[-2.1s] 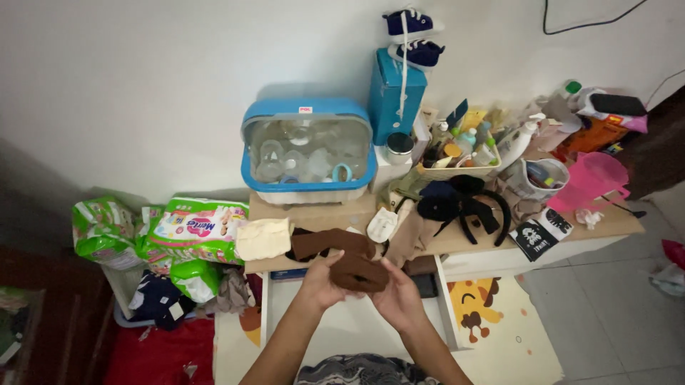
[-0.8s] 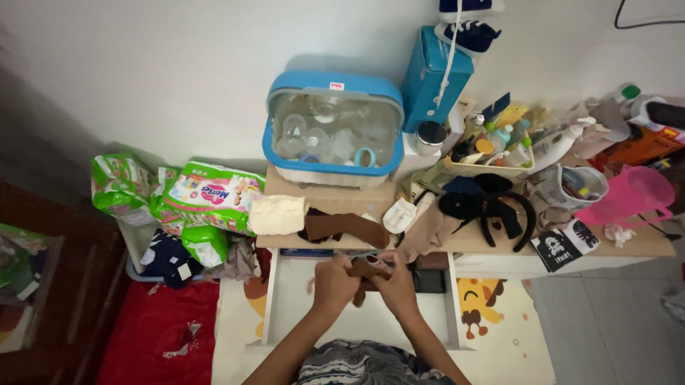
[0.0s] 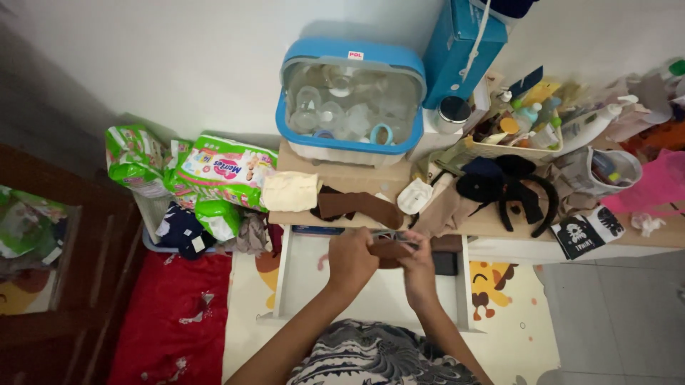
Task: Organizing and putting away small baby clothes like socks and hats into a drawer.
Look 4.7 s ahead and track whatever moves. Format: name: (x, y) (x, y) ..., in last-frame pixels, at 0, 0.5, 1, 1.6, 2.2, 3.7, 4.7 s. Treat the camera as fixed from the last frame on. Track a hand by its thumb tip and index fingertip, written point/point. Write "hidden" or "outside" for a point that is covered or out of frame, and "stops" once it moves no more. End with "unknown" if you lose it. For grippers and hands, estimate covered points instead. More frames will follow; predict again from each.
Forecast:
brown sock: (390, 252) (391, 251) (389, 245) (408, 255) (392, 231) (405, 220) (392, 227)
left hand: (377, 251)/(371, 247) (376, 246)/(370, 244) (389, 248)/(377, 244) (396, 265)/(399, 253) (368, 239)/(400, 224) (335, 187)/(326, 174) (394, 198)/(406, 182)
right hand: (402, 253)/(408, 233) (398, 250)/(408, 230) (397, 250)/(405, 226) (433, 239)/(425, 223) (437, 224)/(411, 223) (484, 236)/(480, 233) (414, 240)/(419, 242)

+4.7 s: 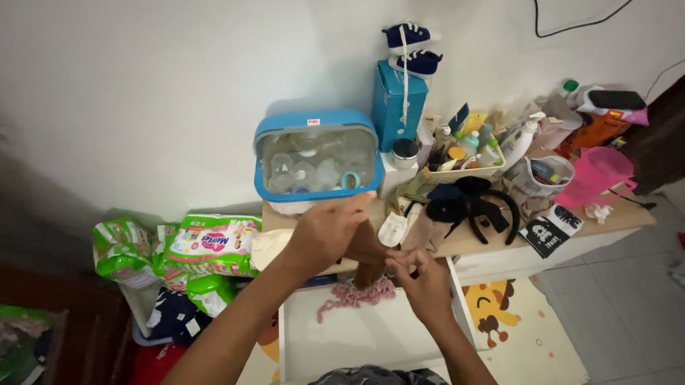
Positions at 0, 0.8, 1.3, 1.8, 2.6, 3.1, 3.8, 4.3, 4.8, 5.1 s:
brown sock: (367, 251) (342, 274) (344, 285) (344, 266) (403, 263) (419, 267) (392, 287) (345, 289) (346, 249) (347, 245)
left hand: (360, 222)/(365, 206) (301, 214)/(309, 206) (336, 263)/(353, 267) (357, 262)/(351, 250) (400, 262)/(404, 247) (395, 250)/(392, 244) (379, 277)/(382, 278) (309, 295)/(315, 295) (319, 251)/(316, 252) (318, 249)/(312, 246)
right hand: (392, 263)/(397, 265) (375, 276)/(370, 270) (369, 283)/(369, 284) (375, 283)/(376, 276) (413, 261)/(417, 246) (427, 261)/(421, 253) (396, 317)/(391, 282) (384, 290)/(380, 292) (380, 256)/(386, 255) (377, 257)/(387, 249)

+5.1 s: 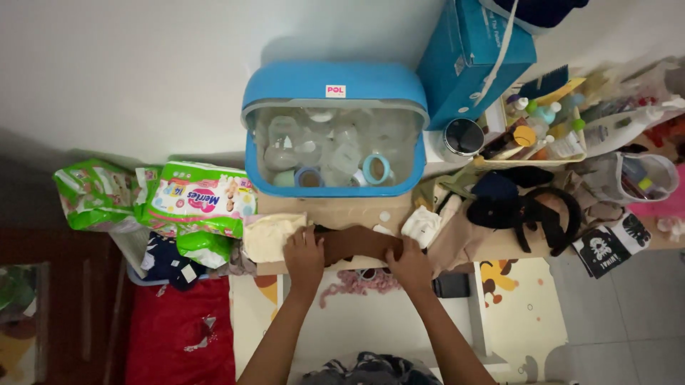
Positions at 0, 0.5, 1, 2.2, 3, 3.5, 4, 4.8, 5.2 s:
brown sock: (359, 243) (350, 254) (338, 352) (308, 294) stops
brown sock: (359, 238) (349, 249) (340, 332) (309, 294) stops
beige baby tights: (457, 242) (457, 242) (457, 242) (457, 242) (452, 235) (492, 204) (490, 267) (576, 288) outside
white baby mittens: (422, 227) (422, 227) (422, 227) (422, 227) (422, 227) (414, 227) (424, 253) stops
left hand: (321, 238)/(314, 232) (338, 232)/(353, 249) (345, 307)/(353, 295) (309, 308)/(294, 298) (323, 308)/(326, 291) (415, 246)/(421, 240) (518, 279)/(515, 251) (640, 342)/(632, 309) outside
right hand: (391, 246)/(403, 236) (364, 276)/(362, 264) (341, 370)/(351, 342) (326, 291)/(335, 281) (431, 247)/(437, 246) (540, 187)/(533, 187) (554, 294)/(539, 283) outside/(682, 297) outside

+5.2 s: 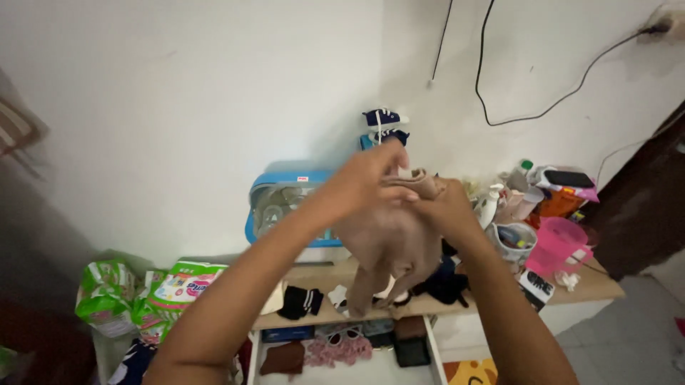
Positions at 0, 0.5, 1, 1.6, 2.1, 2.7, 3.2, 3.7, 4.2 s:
beige baby tights: (387, 237) (376, 200) (404, 223) (401, 210) (396, 220) (456, 287) (441, 242) (449, 230) (367, 268)
left hand: (408, 199)/(404, 177) (332, 157)/(320, 164) (383, 181)/(388, 189) (353, 232)/(362, 218) (357, 238)/(349, 210) (437, 362)/(460, 338) (447, 253)/(452, 227) (471, 187)/(472, 187) (358, 207)/(360, 203)
right hand: (406, 201)/(403, 193) (419, 181)/(426, 163) (383, 193)/(406, 160) (415, 197)/(419, 168) (392, 196)/(392, 172) (481, 193)/(478, 184) (474, 225)/(461, 204) (425, 295)/(421, 277) (426, 330)/(420, 331)

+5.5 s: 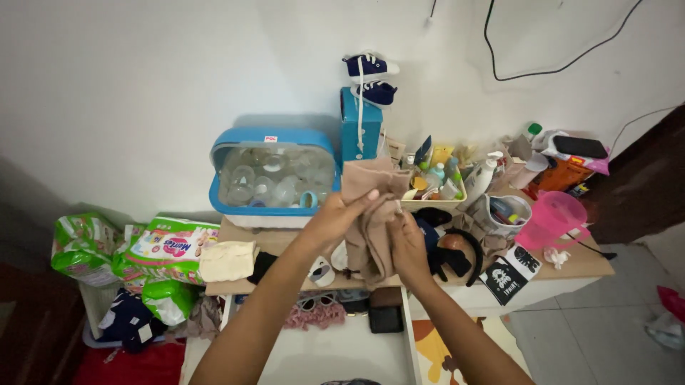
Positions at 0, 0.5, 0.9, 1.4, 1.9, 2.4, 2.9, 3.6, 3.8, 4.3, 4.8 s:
beige baby tights: (371, 222) (345, 225) (371, 264) (341, 279) (301, 330) (279, 365) (275, 335) (265, 345) (266, 325) stops
black socks with white stripes: (263, 266) (263, 266) (263, 266) (263, 266) (263, 266) (263, 266) (263, 266) (263, 266) (263, 266) (290, 258) (329, 210)
left hand: (376, 201)/(382, 195) (338, 188)/(343, 186) (361, 271)/(370, 263) (321, 281)/(332, 283) (271, 344)/(273, 331) (258, 354)/(264, 357) (251, 326)/(251, 309) (259, 339)/(261, 317) (266, 313)/(268, 297) (287, 243)/(288, 240) (333, 199)/(332, 187)
right hand: (388, 219)/(378, 217) (368, 319)/(391, 238) (376, 270)/(428, 219) (345, 272)/(398, 249) (299, 311)/(325, 278) (277, 358)/(281, 354) (272, 332)/(287, 318) (265, 339)/(265, 324) (269, 329)/(269, 311) (320, 302)/(321, 286) (344, 201)/(362, 193)

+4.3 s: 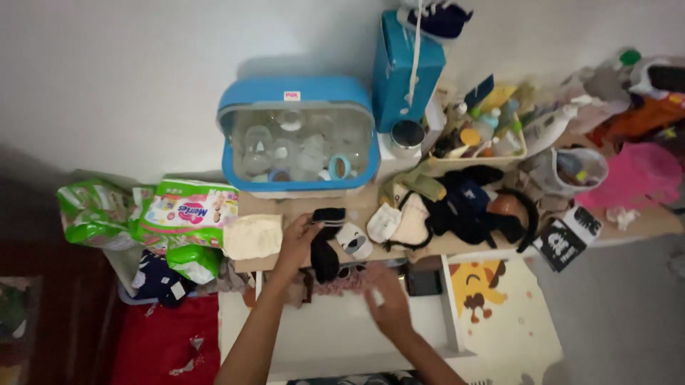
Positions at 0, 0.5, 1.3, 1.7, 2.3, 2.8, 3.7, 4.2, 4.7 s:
black socks with white stripes: (325, 244) (392, 218) (449, 244) (365, 255) (308, 295) (289, 280) (298, 275) (292, 275) (292, 275)
olive green socks with yellow trim: (422, 185) (422, 185) (422, 185) (422, 185) (422, 185) (422, 185) (422, 185) (422, 177) (449, 170)
left hand: (319, 224)/(319, 219) (392, 196)/(390, 179) (386, 258)/(403, 243) (365, 271)/(374, 239) (308, 308)/(289, 298) (290, 299)/(285, 291) (293, 306)/(292, 276) (370, 282)/(367, 268) (461, 191)/(452, 175)
right hand: (363, 292)/(363, 276) (409, 200)/(432, 189) (474, 233)/(439, 228) (396, 246)/(379, 232) (319, 302)/(318, 301) (298, 290)/(304, 283) (315, 296)/(310, 274) (423, 197)/(426, 185) (475, 167)/(465, 159)

